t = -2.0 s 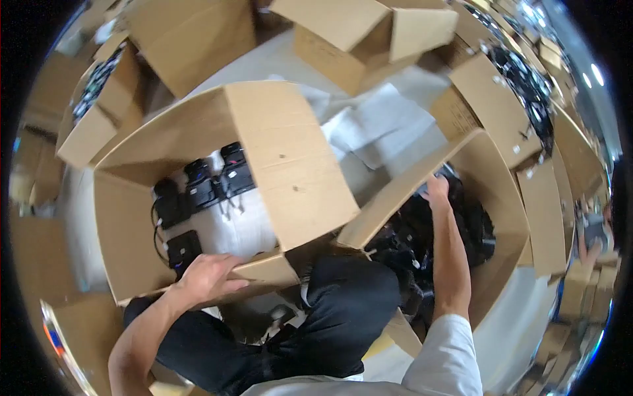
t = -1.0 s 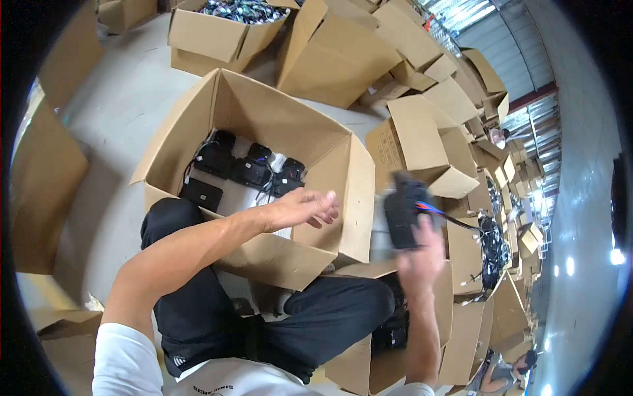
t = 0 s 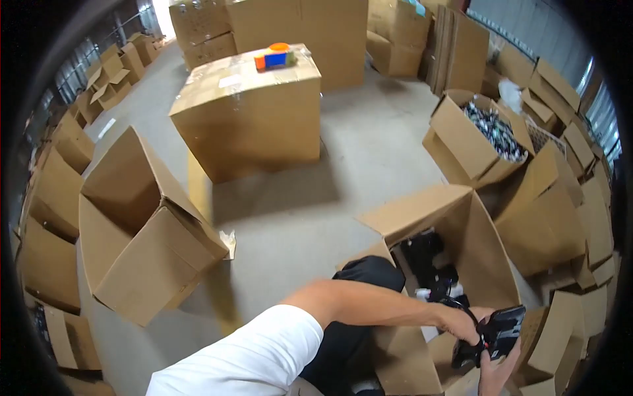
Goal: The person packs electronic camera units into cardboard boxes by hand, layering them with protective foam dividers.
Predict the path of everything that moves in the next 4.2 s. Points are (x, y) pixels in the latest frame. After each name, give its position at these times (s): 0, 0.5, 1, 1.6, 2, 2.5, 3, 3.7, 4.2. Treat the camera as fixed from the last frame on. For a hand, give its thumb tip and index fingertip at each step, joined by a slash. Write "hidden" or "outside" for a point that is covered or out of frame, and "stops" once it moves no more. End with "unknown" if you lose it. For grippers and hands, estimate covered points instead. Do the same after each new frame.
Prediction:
black camera unit with cable: (492, 335) (481, 333) (464, 341) (474, 303) (413, 318) (395, 311) (423, 315) stops
left hand: (476, 345)/(494, 325) (484, 333)/(489, 312) (494, 312)/(490, 311) (491, 290)/(489, 284) (491, 269)/(484, 259) (486, 261)/(481, 254) (481, 295)/(479, 291) (410, 357)/(419, 346) (428, 367)/(439, 356)
right hand: (486, 351)/(519, 332) (478, 342)/(505, 325) (463, 347)/(490, 334) (455, 319)/(473, 305) (412, 309)/(426, 299) (393, 314)/(411, 298) (476, 347)/(484, 341) outside outside

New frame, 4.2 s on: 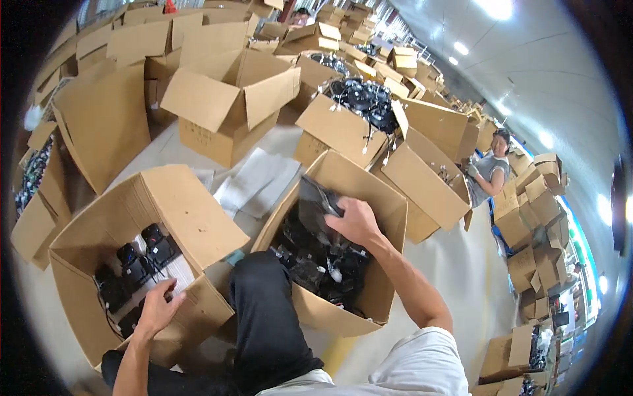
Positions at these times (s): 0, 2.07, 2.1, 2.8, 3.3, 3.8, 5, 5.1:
black camera unit with cable: (318, 206) (176, 278) (182, 283) (194, 294) (180, 292) (186, 291) stops
left hand: (185, 296)/(176, 281) (137, 294)/(139, 292) (136, 293)/(138, 291) (134, 288)/(133, 283) (139, 285)/(138, 282) (168, 316)/(169, 299) (83, 255)/(101, 237) (87, 254)/(102, 237)
right hand: (330, 219)/(340, 213) (181, 274)/(175, 253) (189, 281)/(182, 261) (203, 288)/(182, 278) (176, 280)/(167, 270) (158, 298)/(142, 288) (138, 255)/(135, 243) (137, 258)/(133, 247)

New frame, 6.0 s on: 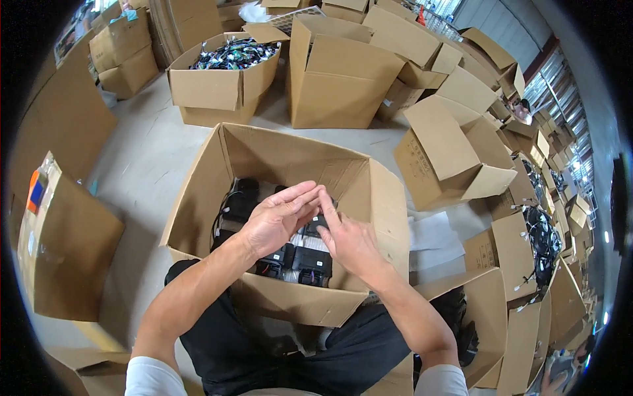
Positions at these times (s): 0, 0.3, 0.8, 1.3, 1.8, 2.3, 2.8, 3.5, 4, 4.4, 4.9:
left hand: (300, 196)/(315, 183) (308, 200)/(318, 192) (293, 213)/(292, 216) (288, 211)/(293, 216) (287, 206)/(289, 214) (289, 211)/(295, 218) (290, 213)/(297, 218) (311, 225)/(318, 229) (305, 300)/(309, 292) (308, 304)/(310, 292) (318, 303)/(316, 290)
right hand: (321, 231)/(325, 192) (309, 240)/(312, 202) (307, 239)/(309, 232) (308, 237)/(311, 230) (307, 237)/(307, 230) (306, 239)/(307, 231) (309, 238)/(310, 230) (332, 230)/(339, 226) (474, 293)/(472, 296) (403, 348)/(410, 339) (464, 291)/(461, 289)

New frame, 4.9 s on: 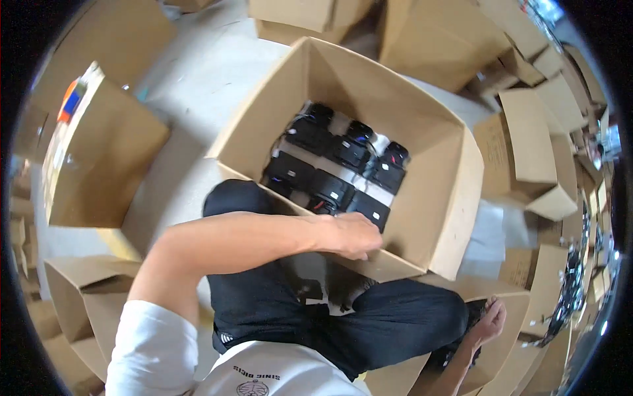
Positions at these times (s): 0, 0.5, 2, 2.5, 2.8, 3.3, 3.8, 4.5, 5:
white foam sheet: (487, 228) (487, 228) (476, 194) (549, 203) (548, 185) (486, 193) (368, 132) (492, 131) (433, 142)
white foam sheet: hidden hidden (466, 201) (533, 194) (524, 160) (480, 164) (519, 199) (490, 230) (490, 230)
left hand: (361, 260)/(363, 246) (374, 253)/(381, 245) (348, 259)/(347, 240) (440, 228)/(440, 192) (537, 159)/(518, 149) (509, 172)/(494, 155) (326, 40)/(340, 67) (469, 50)/(485, 74) (436, 98)/(434, 101)
right hand: (496, 300)/(494, 296) (430, 238)/(434, 224) (488, 206)/(490, 208) (573, 218)/(557, 217) (583, 219)/(540, 190) (543, 187)/(500, 160) (557, 214)/(542, 214) (428, 176)/(465, 134) (466, 167)/(445, 165)

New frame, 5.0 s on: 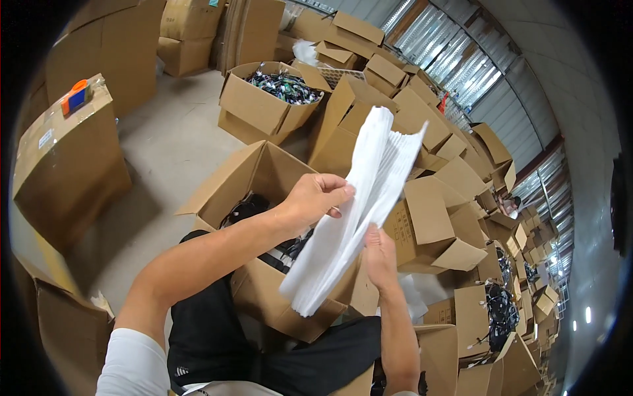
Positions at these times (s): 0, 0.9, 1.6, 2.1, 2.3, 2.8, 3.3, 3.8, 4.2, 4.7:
white foam sheet: (351, 213) (309, 215) (314, 231) (295, 214) (316, 170) (281, 230) (269, 250) (260, 251) (272, 251) (272, 251)
left hand: (353, 191)/(352, 193) (301, 215)/(318, 204) (299, 220)/(289, 218) (287, 158)/(291, 158) (280, 125)/(291, 118) (234, 231)/(235, 229) (225, 252)/(223, 252) (225, 240)/(232, 233) (295, 306)/(292, 298) (295, 312)/(294, 303)
right hand: (370, 226)/(359, 231) (345, 241)/(351, 220) (358, 244)/(359, 230) (369, 216)/(366, 206) (377, 202)/(378, 194) (294, 267)/(294, 267) (287, 281)/(285, 283) (304, 269)/(304, 267) (423, 334)/(420, 333) (331, 383)/(345, 367)

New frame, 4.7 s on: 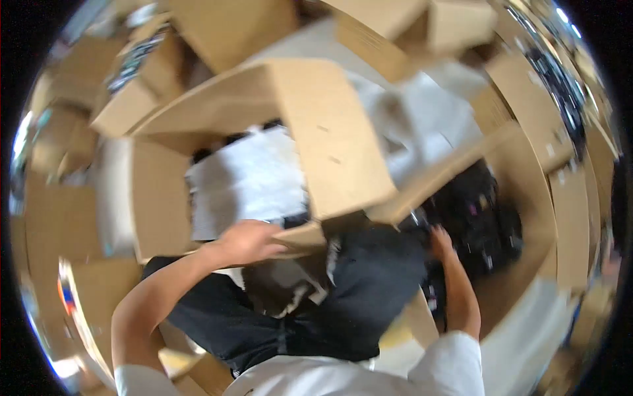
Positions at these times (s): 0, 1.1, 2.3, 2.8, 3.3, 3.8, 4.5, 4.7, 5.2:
black camera unit with cable: (431, 230) (251, 163) (168, 129) (220, 187) (217, 192) (204, 199) stops
black camera unit with cable: hidden hidden hidden hidden hidden hidden (518, 231) (513, 226) (525, 193)
left hand: (280, 250)/(275, 237) (261, 246)/(203, 210) (135, 180)/(156, 172) (145, 189)/(157, 175) (148, 200)/(153, 178) (185, 191)/(190, 175) (277, 245)/(265, 224) (272, 246)/(259, 225) (292, 239)/(277, 205)
right hand: (424, 252)/(429, 224) (335, 160)/(327, 111) (185, 157)/(159, 122) (224, 208)/(206, 185) (220, 213)/(204, 189) (229, 173)/(219, 161) (493, 257)/(513, 233) (489, 255)/(503, 229) (532, 212)/(540, 195)

